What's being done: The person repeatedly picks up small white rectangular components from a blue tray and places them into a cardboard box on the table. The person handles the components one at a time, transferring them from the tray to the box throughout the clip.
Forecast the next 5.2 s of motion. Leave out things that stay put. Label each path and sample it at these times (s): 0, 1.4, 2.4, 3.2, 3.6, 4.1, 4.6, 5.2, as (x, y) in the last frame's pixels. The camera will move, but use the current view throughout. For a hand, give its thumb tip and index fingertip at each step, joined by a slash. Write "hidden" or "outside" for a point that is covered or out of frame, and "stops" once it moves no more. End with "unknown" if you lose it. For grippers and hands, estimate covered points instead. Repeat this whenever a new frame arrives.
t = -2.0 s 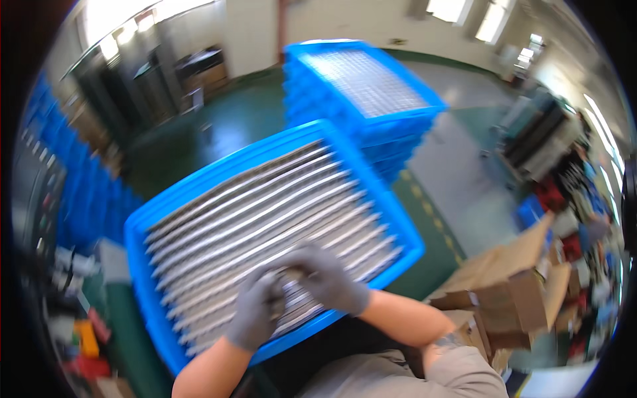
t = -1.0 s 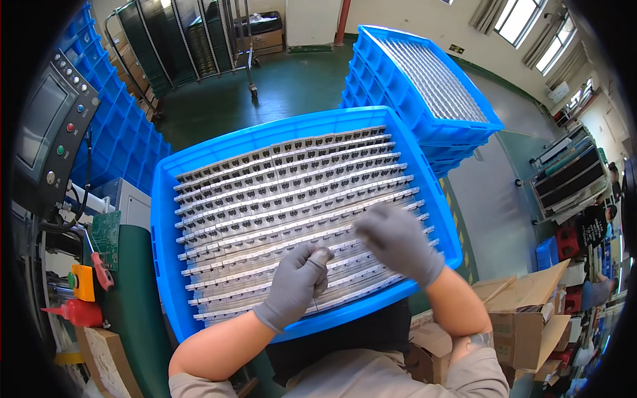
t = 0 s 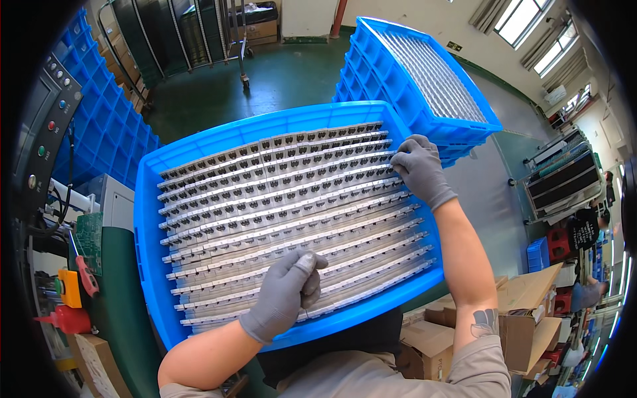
bunch of small white components: hidden hidden hidden hidden (315, 284) (308, 291) stops
left hand: (308, 254)/(324, 265) (305, 246)/(335, 259) (309, 254)/(332, 270) (287, 242)/(333, 259) (294, 240)/(334, 259) (292, 242)/(329, 262) (292, 245)/(327, 265) (293, 247)/(327, 265)
right hand: (397, 166)/(396, 165) (327, 276)/(320, 271) (391, 167)/(388, 165) (318, 285)/(308, 275) (328, 287)/(320, 274) (395, 158)/(394, 155) (380, 170)/(378, 165) (381, 167)/(378, 165)

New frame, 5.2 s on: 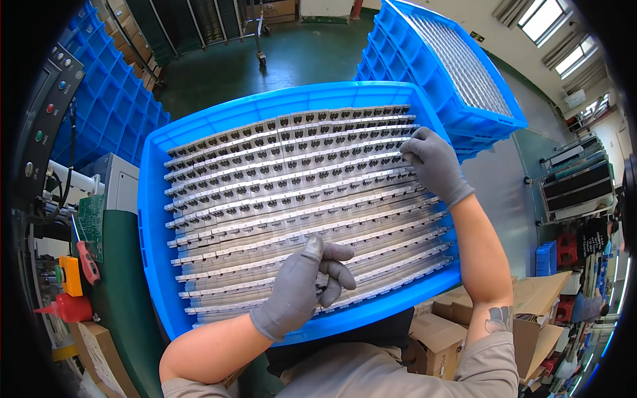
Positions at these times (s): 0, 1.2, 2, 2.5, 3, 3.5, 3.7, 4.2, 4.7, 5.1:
left hand: (310, 235)/(345, 256) (301, 223)/(351, 240) (318, 234)/(350, 260) (318, 234)/(350, 263) (315, 235)/(348, 265) (302, 223)/(350, 241) (302, 223)/(351, 242) (312, 225)/(343, 259) (315, 231)/(346, 260) (317, 233)/(345, 262)
right hand: (407, 153)/(404, 150) (347, 268)/(334, 253) (330, 283)/(332, 277) (399, 152)/(401, 148) (398, 156)/(396, 153) (375, 200)/(363, 186) (335, 275)/(324, 266) (350, 239)/(349, 232) (389, 157)/(388, 153) (384, 159)/(385, 156)

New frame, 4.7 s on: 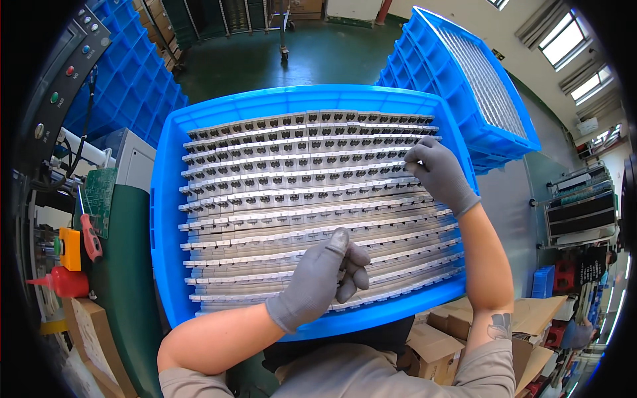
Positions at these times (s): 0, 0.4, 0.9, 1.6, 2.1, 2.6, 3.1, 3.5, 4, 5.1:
left hand: (337, 228)/(363, 261) (338, 230)/(362, 262) (327, 221)/(370, 247) (339, 225)/(368, 257) (348, 235)/(371, 266) (347, 236)/(371, 266) (335, 229)/(369, 257) (323, 220)/(369, 242) (347, 232)/(379, 258) (356, 238)/(386, 265)
right hand: (410, 165)/(410, 161) (406, 166)/(407, 163) (405, 176)/(398, 164) (376, 261)/(375, 252) (400, 167)/(401, 163) (398, 169)/(398, 166) (405, 166)/(396, 162) (355, 273)/(348, 267) (383, 175)/(383, 172) (341, 187)/(338, 183)

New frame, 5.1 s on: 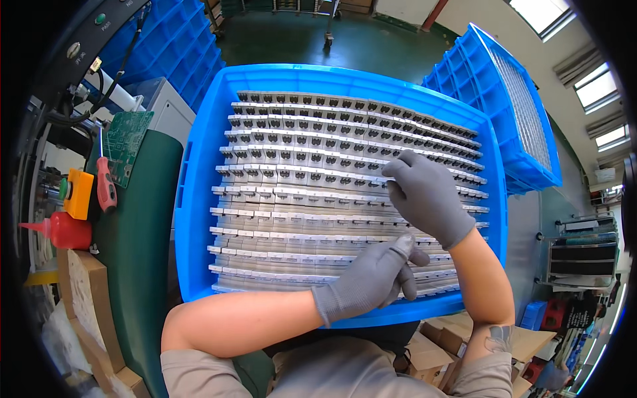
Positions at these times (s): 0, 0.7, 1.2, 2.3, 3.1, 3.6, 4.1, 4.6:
left hand: (403, 232)/(420, 263) (403, 231)/(421, 264) (404, 232)/(422, 265) (398, 223)/(419, 260) (400, 224)/(421, 260) (387, 210)/(417, 244) (379, 195)/(407, 230) (394, 212)/(405, 240)
right hand: (391, 180)/(388, 176) (390, 183)/(392, 179) (387, 185)/(388, 179) (392, 190)/(380, 182) (398, 208)/(379, 191) (407, 199)/(394, 182) (387, 254)/(390, 243) (446, 183)/(450, 181)

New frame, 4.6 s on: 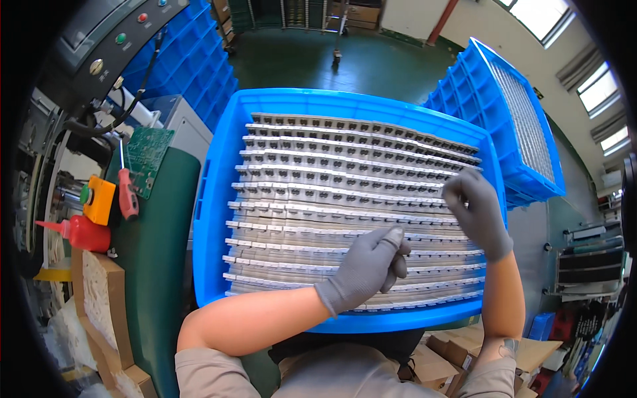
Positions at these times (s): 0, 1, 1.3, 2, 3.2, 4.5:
left hand: (395, 228)/(405, 253) (392, 233)/(406, 263) (376, 220)/(408, 246) (392, 233)/(410, 257) (397, 239)/(410, 265) (377, 219)/(410, 244)
right hand: (444, 200)/(447, 198) (436, 191)/(431, 186) (420, 224)/(418, 215) (420, 213)/(423, 209) (424, 187)/(422, 184) (384, 285)/(389, 271)

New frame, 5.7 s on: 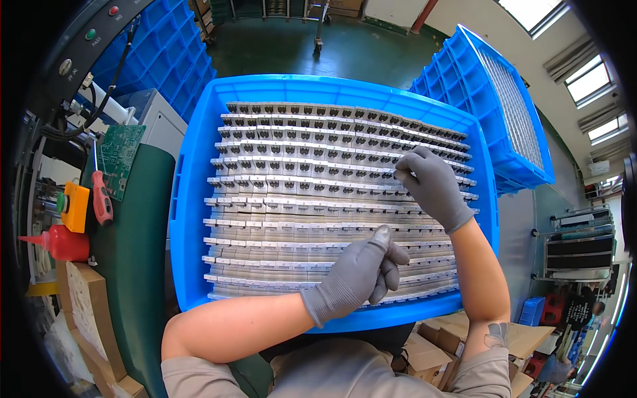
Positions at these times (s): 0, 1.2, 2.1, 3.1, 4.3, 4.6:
bunch of small white components: hidden (375, 268) hidden hidden outside (114, 390)
left hand: (379, 226)/(400, 261) (365, 211)/(403, 238) (384, 221)/(414, 255) (410, 255)/(422, 285) (91, 384)/(104, 363) (110, 391)/(103, 385)
right hand: (400, 172)/(402, 170) (395, 248)/(391, 241) (408, 199)/(413, 195) (365, 189)/(363, 183) (438, 166)/(434, 158) (429, 161)/(424, 157)

